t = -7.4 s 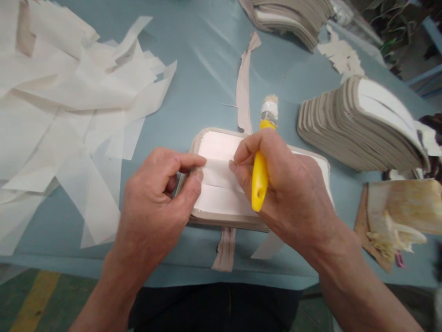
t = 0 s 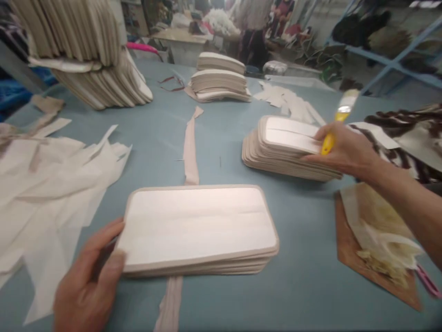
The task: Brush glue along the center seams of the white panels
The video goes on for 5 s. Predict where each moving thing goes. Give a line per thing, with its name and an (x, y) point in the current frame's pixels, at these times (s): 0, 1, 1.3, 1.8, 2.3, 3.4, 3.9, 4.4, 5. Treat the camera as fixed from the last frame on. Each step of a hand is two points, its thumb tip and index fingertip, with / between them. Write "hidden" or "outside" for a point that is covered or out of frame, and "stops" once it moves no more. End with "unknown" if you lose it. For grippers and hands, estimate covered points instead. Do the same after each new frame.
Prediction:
yellow-handled glue brush: (338, 123) (215, 202) (213, 210) (211, 221) (155, 236) (232, 220) (313, 210) (276, 207) (173, 217)
white panel with beige trim: (298, 136) (126, 238) (115, 250) (105, 257) (128, 243) hidden hidden (177, 226) (131, 238)
left hand: (118, 248)/(121, 224) (93, 264)/(119, 235) (122, 256)/(123, 228) (126, 254)/(131, 219) (126, 255)/(131, 220) unknown
right hand: (295, 160)/(316, 142) (195, 258)/(194, 235) (187, 267)/(194, 239) (190, 252)/(206, 227) (150, 207)/(154, 238) (214, 194)/(223, 222) (296, 192)/(298, 214) (263, 188)/(266, 212) (164, 201)/(162, 237)

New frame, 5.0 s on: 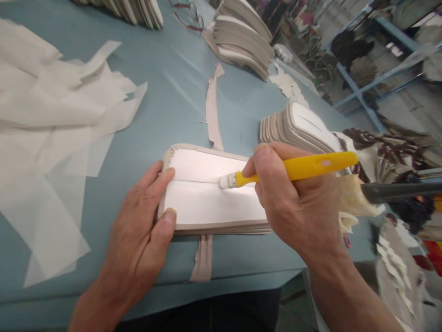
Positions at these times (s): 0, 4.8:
yellow-handled glue brush: (283, 170) (281, 319)
white panel with beige trim: (224, 186) (234, 187)
right hand: (255, 153)/(260, 189) outside

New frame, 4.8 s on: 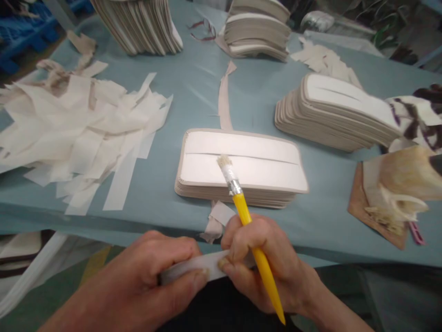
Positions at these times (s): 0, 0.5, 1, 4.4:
yellow-handled glue brush: (249, 229) (267, 190) (226, 136) (343, 149)
translucent white tape strip: (207, 266) (218, 206) (202, 155) (234, 159)
right hand: (225, 257)/(236, 267) (240, 201)/(242, 207) (217, 149)/(213, 150) (310, 161)/(321, 158)

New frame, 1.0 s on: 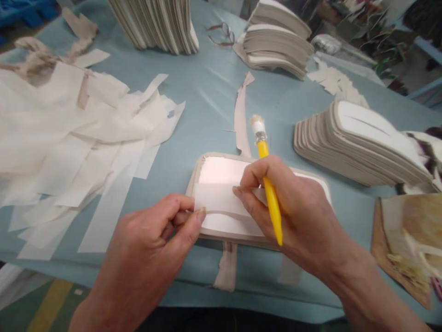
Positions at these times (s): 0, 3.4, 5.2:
yellow-handled glue brush: (267, 177) (390, 197) (363, 194)
translucent white tape strip: (231, 200) (260, 196) (276, 194)
right hand: (250, 191)/(249, 195) (345, 203)/(359, 202) (334, 199)/(340, 197)

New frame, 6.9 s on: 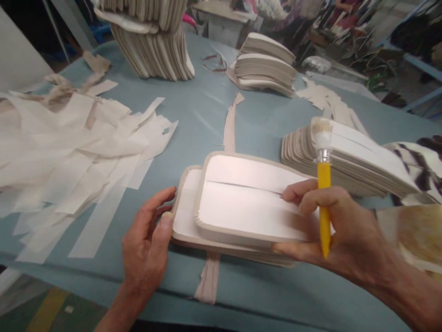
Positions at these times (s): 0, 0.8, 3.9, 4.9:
yellow-handled glue brush: (324, 184) (277, 200) (320, 204) (217, 184)
white panel with beige trim: (266, 200) (231, 209) (233, 205) (220, 209)
left hand: (168, 213)/(168, 193) (178, 220)/(177, 198) (182, 216)/(182, 181) (183, 219)/(178, 183)
right hand: (279, 240)/(307, 218) (237, 253)/(259, 227) (300, 184)/(304, 215) (201, 156)/(195, 193)

